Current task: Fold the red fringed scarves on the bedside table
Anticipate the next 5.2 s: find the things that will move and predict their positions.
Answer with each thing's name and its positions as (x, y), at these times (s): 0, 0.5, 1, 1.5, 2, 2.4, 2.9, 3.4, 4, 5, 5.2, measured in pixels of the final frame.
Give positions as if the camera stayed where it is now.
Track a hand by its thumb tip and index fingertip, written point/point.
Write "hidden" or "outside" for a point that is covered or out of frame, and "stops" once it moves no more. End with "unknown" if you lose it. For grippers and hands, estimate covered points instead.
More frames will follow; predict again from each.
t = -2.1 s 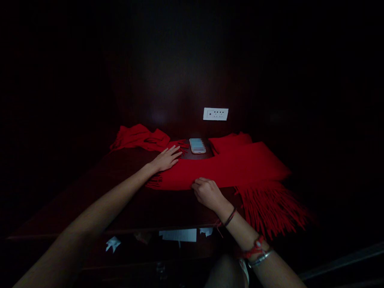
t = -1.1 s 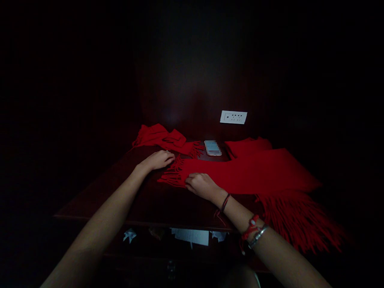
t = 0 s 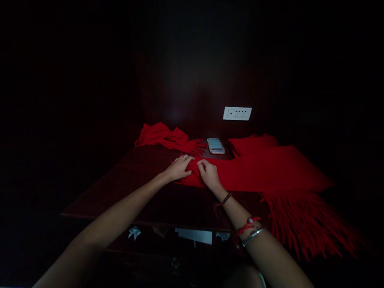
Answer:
left hand: (191, 171)/(195, 160) (167, 152)/(170, 147) (181, 166)/(185, 165) (183, 179)/(184, 176) (186, 179)/(185, 171) (175, 164)/(175, 162) (185, 168)/(188, 163) (183, 182)/(187, 177) (188, 169)/(191, 167) (182, 166)/(186, 161) (179, 180)/(184, 166)
right hand: (199, 163)/(195, 165) (196, 168)/(193, 171) (190, 181)/(188, 180) (188, 187)/(186, 176) (193, 174)/(192, 178) (193, 173)/(194, 178) (188, 186)/(185, 180) (193, 181)/(191, 175) (196, 170)/(196, 175) (192, 181)/(190, 175) (192, 184)/(189, 175)

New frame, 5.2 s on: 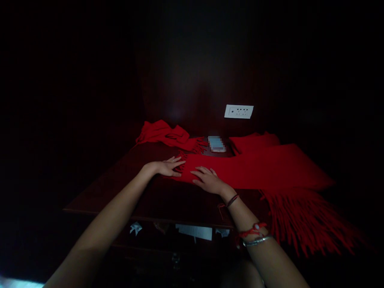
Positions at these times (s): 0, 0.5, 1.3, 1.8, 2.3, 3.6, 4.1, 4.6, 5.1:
red fringed scarf: (253, 170) (254, 172) (252, 170) (252, 170) (252, 170) (244, 172) (247, 172) (242, 171) (268, 171)
left hand: (181, 177)/(185, 163) (176, 171)/(185, 160) (166, 156)/(165, 152) (171, 151)/(168, 152) (177, 159)/(173, 154) (192, 166)/(197, 162) (187, 161)/(191, 157) (195, 159)/(195, 156) (215, 137)/(216, 135)
right hand: (193, 181)/(191, 173) (193, 180)/(194, 169) (194, 176)/(198, 166) (195, 175)/(198, 166) (194, 176)/(197, 166) (197, 187)/(196, 182) (190, 178)/(189, 175) (190, 178)/(189, 179) (247, 153)/(241, 150)

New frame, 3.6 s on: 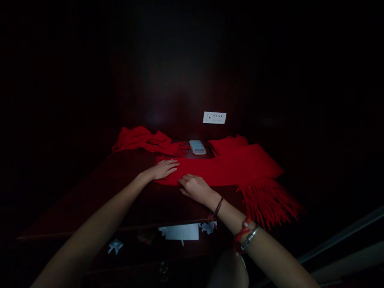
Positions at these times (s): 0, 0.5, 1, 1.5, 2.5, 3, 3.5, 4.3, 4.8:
red fringed scarf: (222, 169) (224, 169) (220, 168) (240, 166) (260, 150) (258, 156) (256, 156) (254, 161) (251, 163)
left hand: (176, 170)/(180, 165) (171, 165)/(175, 161) (178, 163)/(178, 160) (196, 141)/(197, 139) (269, 111)/(273, 109) (249, 140)/(250, 139) (237, 148)/(241, 147) (257, 145)/(264, 142) unknown
right hand: (182, 189)/(181, 184) (175, 181)/(174, 178) (175, 181)/(174, 182) (223, 152)/(218, 151) (309, 130)/(300, 126) (275, 157)/(270, 158) (262, 168)/(259, 162) (287, 168)/(281, 164) (271, 165)/(271, 165)

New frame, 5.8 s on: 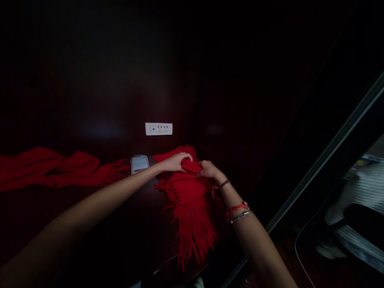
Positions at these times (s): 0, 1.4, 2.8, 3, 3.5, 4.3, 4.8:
red fringed scarf: (190, 176) (192, 188) (53, 226) (68, 225) (70, 225) (64, 215) (65, 209)
left hand: (188, 171)/(191, 163) (175, 187)/(182, 181) (82, 193)/(95, 178) (87, 194)/(97, 175) (82, 195)/(86, 189) (82, 240)/(91, 198) (76, 223)/(86, 196)
right hand: (196, 177)/(195, 171) (201, 165)/(199, 166) (85, 210)/(106, 188) (95, 206)/(118, 189) (101, 196)/(112, 180) (109, 206)/(114, 184) (105, 206)/(114, 183)

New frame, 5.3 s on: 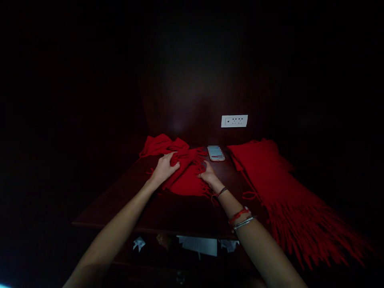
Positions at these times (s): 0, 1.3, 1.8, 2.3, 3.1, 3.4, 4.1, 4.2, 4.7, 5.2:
red fringed scarf: (186, 174) (186, 186) (174, 176) stops
left hand: (178, 162)/(179, 152) (184, 188)/(187, 177) (209, 181)/(201, 172) (199, 182)/(197, 173) (208, 183)/(209, 174) (207, 182)/(207, 173) (210, 183)/(211, 174) (213, 185)/(213, 175) (221, 195)/(220, 178) (221, 200)/(222, 181)
right hand: (198, 176)/(203, 160) (237, 174)/(237, 165) (247, 160)/(245, 154) (228, 174)/(226, 170) (253, 183)/(246, 179) (242, 186)/(236, 178) (264, 184)/(256, 187) (251, 185)/(244, 186) (235, 192)/(231, 192) (234, 192)/(235, 193)

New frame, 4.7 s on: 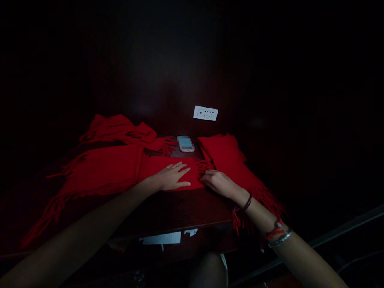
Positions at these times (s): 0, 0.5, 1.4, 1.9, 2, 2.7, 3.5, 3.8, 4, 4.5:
red fringed scarf: (136, 170) (136, 171) (126, 169) stops
left hand: (190, 186)/(190, 169) (190, 190)/(192, 171) (185, 176)/(182, 164) (175, 174)/(168, 162) (170, 175)/(164, 163) (165, 176)/(161, 164) (166, 176)/(165, 164) unknown
right hand: (204, 181)/(200, 182) (203, 182)/(203, 183) (189, 172)/(189, 164) (179, 166)/(181, 157) (171, 169)/(172, 161) (190, 167)/(193, 160) (188, 175)/(190, 164) (196, 178)/(199, 168) (201, 166)/(200, 160) (196, 166)/(194, 166)

